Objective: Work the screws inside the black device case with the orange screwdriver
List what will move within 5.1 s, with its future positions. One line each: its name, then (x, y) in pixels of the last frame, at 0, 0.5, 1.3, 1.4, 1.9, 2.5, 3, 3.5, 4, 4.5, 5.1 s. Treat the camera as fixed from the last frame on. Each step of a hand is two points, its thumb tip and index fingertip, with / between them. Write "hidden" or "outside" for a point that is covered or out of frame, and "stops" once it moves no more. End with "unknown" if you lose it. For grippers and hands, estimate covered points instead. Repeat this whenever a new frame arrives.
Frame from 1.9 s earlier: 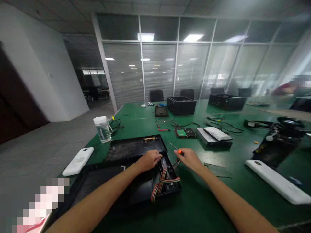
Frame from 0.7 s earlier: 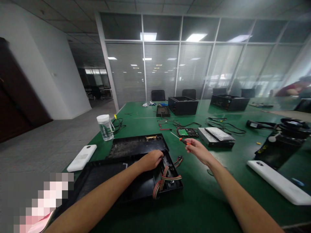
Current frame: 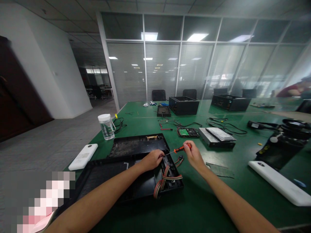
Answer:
orange-handled screwdriver: (176, 151) (175, 151) (167, 146) (165, 146) (166, 146) (167, 147) (166, 148) (166, 148) (196, 134) (213, 142) (182, 205)
left hand: (162, 159)/(165, 158) (162, 159)/(164, 159) (162, 159)/(164, 159) (161, 159)/(164, 159) (162, 159)/(164, 159) (162, 159)/(164, 159) (161, 159)/(164, 159) (162, 159)/(164, 159) (162, 157)/(165, 158) (157, 157)/(157, 158) (150, 154)/(152, 151)
right hand: (185, 146)/(184, 146) (182, 148)/(182, 147) (166, 138)/(166, 138) (163, 135)/(168, 138) (164, 135)/(169, 139) (165, 136)/(171, 138) (163, 137)/(170, 139) (162, 140)/(169, 140) (205, 139)/(201, 143) (206, 138)/(202, 147) (184, 200)/(181, 191)

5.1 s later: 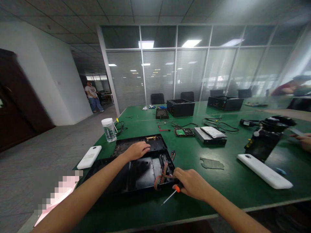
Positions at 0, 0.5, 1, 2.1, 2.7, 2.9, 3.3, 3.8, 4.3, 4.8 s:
orange-handled screwdriver: (176, 190) (184, 187) hidden (176, 157) (176, 155) (177, 153) (180, 150) (178, 145) (176, 148) (175, 150)
black case panel with ribbon cable: (129, 175) (137, 175) (134, 140) (130, 147) stops
black case panel with small tan circuit strip: (139, 144) (137, 143) (130, 164) (136, 176) stops
left hand: (149, 150)/(150, 148) (146, 151)/(144, 149) (140, 186)/(139, 184) (161, 159)/(161, 159) (161, 155)/(161, 157) (163, 155)/(162, 156) (162, 156)/(163, 158) (162, 156)/(162, 159) (161, 156)/(162, 154) (161, 156)/(162, 153)
right hand: (177, 186)/(175, 179) (186, 185)/(185, 182) (166, 154)/(160, 150) (172, 156)/(171, 156) (173, 154)/(172, 156) (173, 153)/(173, 156) (175, 150)/(175, 153) (178, 149)/(179, 145) (183, 141)/(183, 145) (181, 144)/(180, 147)

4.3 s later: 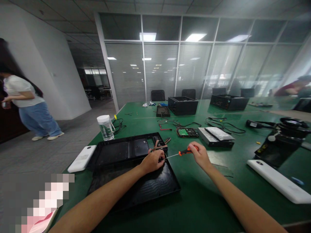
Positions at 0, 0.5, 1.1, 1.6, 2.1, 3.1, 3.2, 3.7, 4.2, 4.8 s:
orange-handled screwdriver: (181, 153) (179, 154) (166, 149) (167, 148) (167, 148) (166, 147) (167, 148) (176, 149) (190, 138) (196, 137)
left hand: (163, 162)/(165, 159) (163, 162)/(164, 158) (163, 162)/(164, 158) (163, 162)/(164, 158) (163, 162)/(164, 159) (163, 162)/(164, 160) (163, 161)/(164, 159) (164, 162)/(165, 160) (164, 161)/(166, 161) (166, 168)/(165, 170)
right hand: (190, 146)/(189, 150) (186, 149)/(185, 152) (165, 140)/(167, 141) (166, 138)/(170, 139) (165, 140)/(170, 140) (164, 140)/(168, 141) (165, 139)/(171, 143) (181, 141)/(178, 146) (193, 142)/(191, 142) (193, 145)/(194, 144)

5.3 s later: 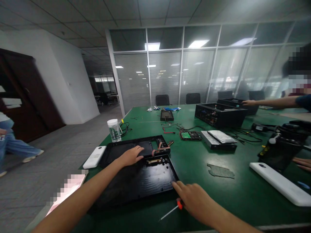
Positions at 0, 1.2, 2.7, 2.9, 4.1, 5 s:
orange-handled screwdriver: (178, 205) (184, 153) (176, 154) (175, 155) (184, 147) (179, 150)
black case panel with ribbon cable: (135, 146) (137, 182) (139, 175) (134, 177) stops
black case panel with small tan circuit strip: (136, 181) (143, 147) stops
left hand: (143, 157)/(145, 151) (143, 209)/(144, 204) (154, 159)/(154, 160) (157, 157)/(156, 158) (166, 159)/(167, 161) (165, 160)/(167, 160)
right hand: (180, 194)/(174, 190) (182, 154)/(179, 147) (174, 156)/(177, 161) (172, 156)/(177, 162) (183, 151)/(185, 147) (187, 143)/(187, 144)

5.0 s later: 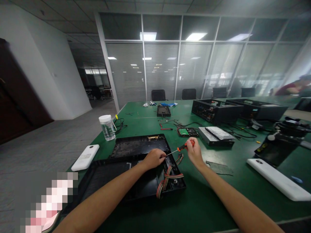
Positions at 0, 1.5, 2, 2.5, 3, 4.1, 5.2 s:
orange-handled screwdriver: (179, 149) (167, 148) (168, 146) (167, 145) (167, 145) (196, 155) (169, 158)
black case panel with ribbon cable: (129, 182) (129, 182) (129, 182) (129, 182) (129, 182) (129, 182) (149, 162)
left hand: (164, 159)/(166, 158) (164, 159)/(166, 159) (164, 159)/(165, 160) (164, 159)/(165, 159) (164, 159)/(165, 159) (156, 153)/(153, 153) (140, 164)/(139, 162)
right hand: (189, 141)/(188, 142) (166, 137)/(170, 141) (166, 139)/(170, 139) (166, 138)/(170, 138) (164, 137)/(167, 140) (188, 158)/(187, 165) (172, 159)/(171, 158)

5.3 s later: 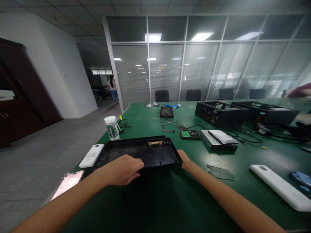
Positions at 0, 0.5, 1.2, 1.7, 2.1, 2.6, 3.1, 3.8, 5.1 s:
orange-handled screwdriver: (172, 160) (187, 158) (186, 155) (188, 153) (188, 152) (188, 152) (187, 153) (190, 158) (178, 154)
black case panel with ribbon cable: (138, 138) (135, 147) stops
black case panel with small tan circuit strip: (137, 157) (133, 181) (135, 177) stops
left hand: (139, 177)/(138, 175) (134, 206)/(138, 203) (159, 163)/(159, 165) (161, 159)/(162, 160) (165, 158)/(166, 160) (167, 161)/(166, 162) (168, 161)/(166, 162) (165, 162)/(166, 165) (164, 162)/(167, 150)
right hand: (170, 157)/(170, 156) (190, 156)/(182, 152) (184, 156)/(179, 154) (184, 154)/(181, 155) (184, 154)/(181, 154) (184, 153)/(182, 155) (183, 154)/(185, 159) (193, 143)/(192, 146) (185, 149)/(184, 148)

